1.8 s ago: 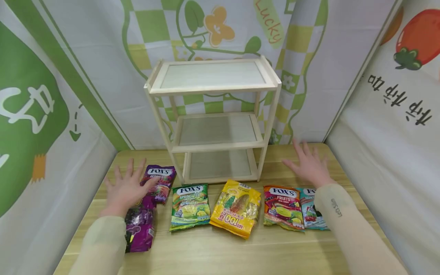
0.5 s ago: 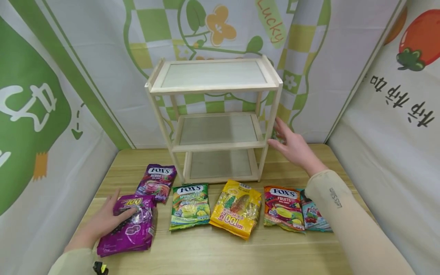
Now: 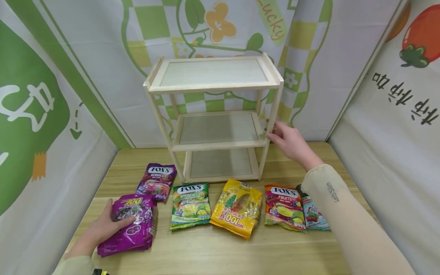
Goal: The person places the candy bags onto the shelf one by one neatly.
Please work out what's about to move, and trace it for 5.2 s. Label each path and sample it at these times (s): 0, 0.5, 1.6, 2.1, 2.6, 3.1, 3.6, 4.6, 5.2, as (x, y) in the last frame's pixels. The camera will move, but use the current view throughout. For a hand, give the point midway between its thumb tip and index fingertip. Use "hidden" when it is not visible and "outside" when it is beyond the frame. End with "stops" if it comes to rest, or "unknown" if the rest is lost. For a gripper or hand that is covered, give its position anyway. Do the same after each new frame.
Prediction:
purple Lot 100 blackcurrant candy bag: (129, 222) (129, 223) (131, 220) (133, 219) (136, 218) (137, 217) (138, 211) (142, 192) (147, 180)
left hand: (118, 206) (117, 210) (120, 207) (119, 205) (122, 205) (122, 204) (121, 197) (124, 176) (127, 165)

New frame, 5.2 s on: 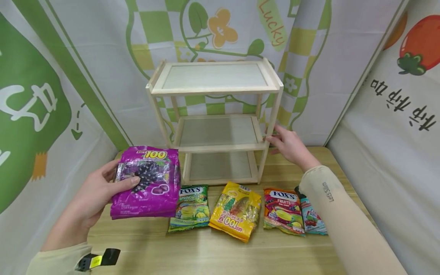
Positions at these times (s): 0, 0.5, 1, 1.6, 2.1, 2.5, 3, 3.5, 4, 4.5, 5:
purple Lot 100 blackcurrant candy bag: (147, 181) (153, 170) (158, 161) (164, 147) (170, 137) (174, 128) (177, 116) (178, 106) (179, 98) (180, 93) (180, 90)
left hand: (128, 165) (133, 157) (139, 150) (144, 138) (149, 129) (153, 120) (154, 107) (157, 96) (156, 87) (153, 83) (153, 81)

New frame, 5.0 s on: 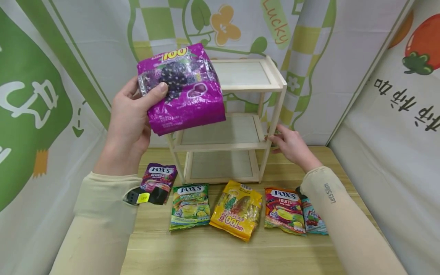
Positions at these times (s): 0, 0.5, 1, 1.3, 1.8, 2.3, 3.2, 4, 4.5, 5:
purple Lot 100 blackcurrant candy bag: (181, 88) (180, 86) (182, 85) (181, 84) (180, 82) (180, 80) (180, 78) (183, 76) (185, 74) (185, 73)
left hand: (155, 79) (154, 77) (154, 76) (153, 75) (153, 74) (154, 73) (153, 70) (150, 68) (146, 66) (142, 60)

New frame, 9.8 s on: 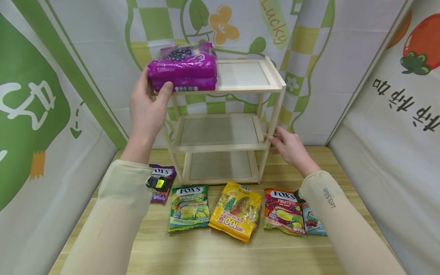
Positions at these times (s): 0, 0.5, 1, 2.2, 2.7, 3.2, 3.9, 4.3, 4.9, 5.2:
left hand: (157, 74) (158, 79) (160, 87) (173, 134) (204, 176) (221, 213) (222, 224) (221, 225) (217, 224) (219, 219)
right hand: (260, 135) (260, 135) (260, 136) (262, 141) (261, 163) (250, 183) (244, 200) (243, 205) (243, 211) (243, 212)

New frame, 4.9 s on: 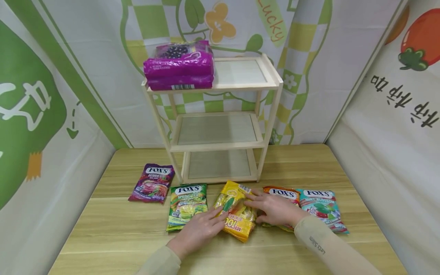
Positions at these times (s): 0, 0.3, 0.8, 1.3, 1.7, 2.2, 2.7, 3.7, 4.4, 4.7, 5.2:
yellow Lot 100 candy bag: (234, 210) (234, 210) (235, 209) (234, 208) (232, 209) (231, 208) (230, 208) (230, 208) (230, 205) (231, 201) (233, 191)
left hand: (216, 223) (218, 217) (218, 209) (218, 198) (217, 193) (216, 191) (214, 189) (211, 181) (201, 188) (213, 199) (217, 196)
right hand: (242, 210) (242, 211) (240, 211) (238, 209) (237, 206) (236, 206) (235, 207) (237, 202) (240, 200) (241, 196) (245, 187)

